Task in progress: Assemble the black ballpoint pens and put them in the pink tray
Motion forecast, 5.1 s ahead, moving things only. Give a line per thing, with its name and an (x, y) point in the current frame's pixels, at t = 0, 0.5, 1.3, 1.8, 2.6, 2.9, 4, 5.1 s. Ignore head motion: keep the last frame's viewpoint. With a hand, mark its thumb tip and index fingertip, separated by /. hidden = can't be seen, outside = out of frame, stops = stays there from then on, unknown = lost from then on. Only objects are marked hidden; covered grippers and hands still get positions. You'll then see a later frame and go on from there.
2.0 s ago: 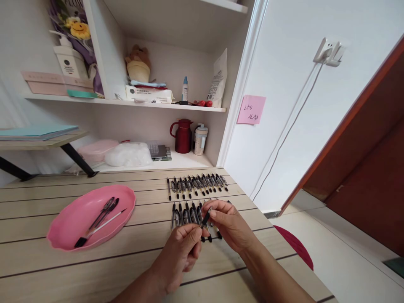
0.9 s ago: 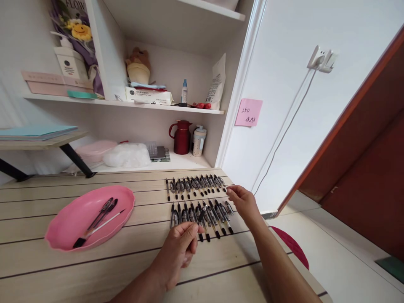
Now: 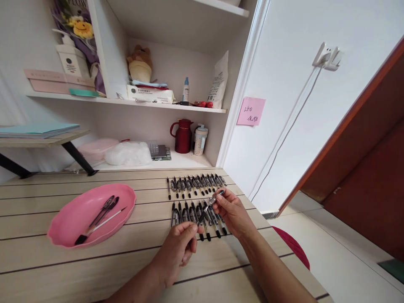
black ballpoint pen: (202, 216) (201, 218) (162, 182) (137, 194) (96, 213) stops
black ballpoint pen: (222, 224) (222, 224) (222, 224) (222, 224) (235, 222) (206, 217) (202, 223) (208, 222)
clear pen cap with black clip: (217, 196) (205, 210) (170, 175) (145, 185) (103, 203) stops
left hand: (198, 225)/(202, 232) (198, 227)/(201, 232) (155, 193)/(159, 188) unknown
right hand: (217, 197)/(217, 195) (205, 211)/(202, 209) (215, 200)/(209, 197) (225, 192)/(224, 196) (234, 227)/(240, 233) (207, 231)/(210, 236) (228, 206)/(225, 202) (210, 209)/(209, 211)

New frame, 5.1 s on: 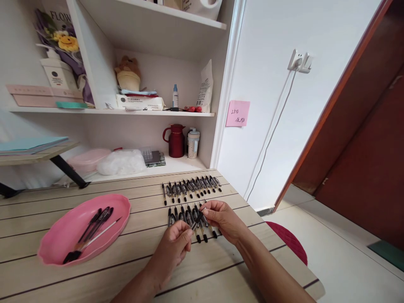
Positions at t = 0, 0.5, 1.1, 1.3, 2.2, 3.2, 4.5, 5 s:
black ballpoint pen: (196, 223) (195, 223) (195, 222) (196, 222) (196, 222) (196, 219) hidden (106, 222)
clear pen cap with black clip: hidden hidden hidden hidden (220, 210) (206, 208) hidden (105, 211)
right hand: (203, 211)/(203, 213) (204, 210)/(204, 211) (204, 212)/(203, 211) (203, 214)/(204, 214) (222, 209)/(222, 203) (204, 212)/(202, 209) (215, 199)/(208, 201) (216, 204)/(220, 211)

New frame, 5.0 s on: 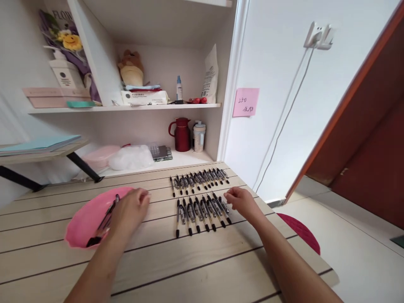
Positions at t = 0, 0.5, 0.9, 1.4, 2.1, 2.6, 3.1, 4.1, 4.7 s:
black ballpoint pen: (223, 210) (215, 198) (184, 213) (183, 210) (206, 216) stops
left hand: (148, 197)/(148, 199) (192, 214)/(193, 210) (189, 208)/(189, 213) (187, 207)/(191, 215) (206, 227)/(206, 239) stops
right hand: (224, 195)/(228, 202) (222, 212)/(225, 218) (220, 200)/(220, 204) (234, 212)/(230, 205) (219, 195)/(217, 194) (213, 201)/(212, 201) (210, 203)/(212, 207) (211, 207)/(211, 207) (211, 206)/(211, 206)

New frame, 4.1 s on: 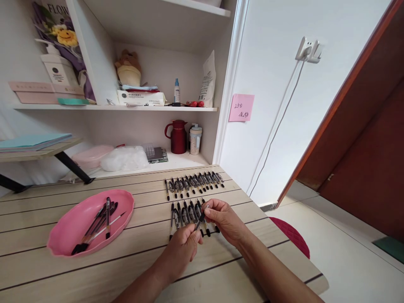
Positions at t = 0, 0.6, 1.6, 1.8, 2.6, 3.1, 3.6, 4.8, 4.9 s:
black ballpoint pen: (200, 220) (200, 220) (197, 216) (197, 218) (200, 217) (197, 219) (182, 207) (104, 214) (103, 212)
clear pen cap with black clip: (217, 206) (217, 206) (217, 206) (219, 206) (209, 201) (203, 209) (190, 199) (114, 204) (111, 204)
left hand: (201, 231)/(200, 244) (201, 231)/(200, 242) (197, 229)/(197, 241) (197, 230)/(197, 242) (198, 232)/(198, 243) (196, 231)/(198, 241) (177, 215)/(178, 223) (108, 219)/(106, 229) (108, 217)/(105, 229)
right hand: (205, 212)/(205, 211) (205, 211)/(205, 211) (222, 204)/(222, 200) (225, 208)/(222, 205) (209, 204)/(209, 197) (201, 213)/(199, 208) (209, 204)/(205, 195) (210, 204)/(205, 203) (210, 204)/(206, 203)

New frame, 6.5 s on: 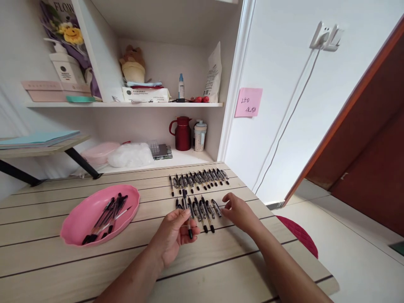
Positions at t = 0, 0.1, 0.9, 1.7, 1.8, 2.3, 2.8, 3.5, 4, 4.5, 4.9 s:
black ballpoint pen: (187, 215) (188, 216) (205, 215) stops
left hand: (192, 211)/(188, 217) (193, 212)/(189, 218) (201, 226)/(199, 230) stops
right hand: (224, 209)/(224, 203) (222, 215)/(222, 206) (223, 195)/(221, 194) (215, 202)/(214, 201) (216, 201)/(215, 202) (216, 202)/(217, 204) (218, 204)/(213, 199) (214, 207)/(212, 206) (215, 204)/(212, 199) (213, 205)/(213, 205) (213, 204)/(213, 204)

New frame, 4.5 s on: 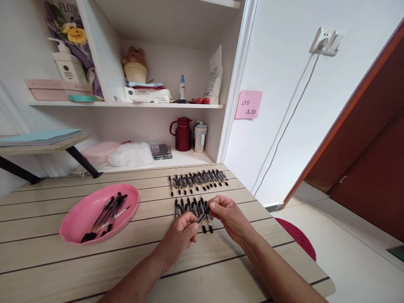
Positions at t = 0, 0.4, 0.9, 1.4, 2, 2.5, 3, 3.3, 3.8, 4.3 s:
black ballpoint pen: (203, 215) (203, 213) (201, 213) (196, 208) (200, 211) (203, 209) (200, 213) (201, 212) (123, 190) (103, 213)
clear pen cap with black clip: (214, 207) (214, 207) (214, 207) (214, 207) (222, 194) (214, 199) (207, 206) (207, 206) (129, 181) (109, 201)
left hand: (201, 226)/(197, 228) (200, 225)/(197, 227) (198, 224)/(196, 227) (193, 218)/(192, 223) (193, 223)/(193, 227) (193, 224)/(194, 228) (193, 224)/(193, 229) (193, 225)/(194, 232) (126, 198)/(125, 206) (116, 210)/(108, 218)
right hand: (212, 206)/(212, 205) (212, 204)/(212, 204) (211, 205)/(211, 206) (215, 197)/(216, 198) (220, 195)/(221, 196) (214, 198)/(214, 198) (205, 208)/(202, 207) (206, 209)/(203, 208) (214, 198)/(210, 196) (214, 200)/(210, 198)

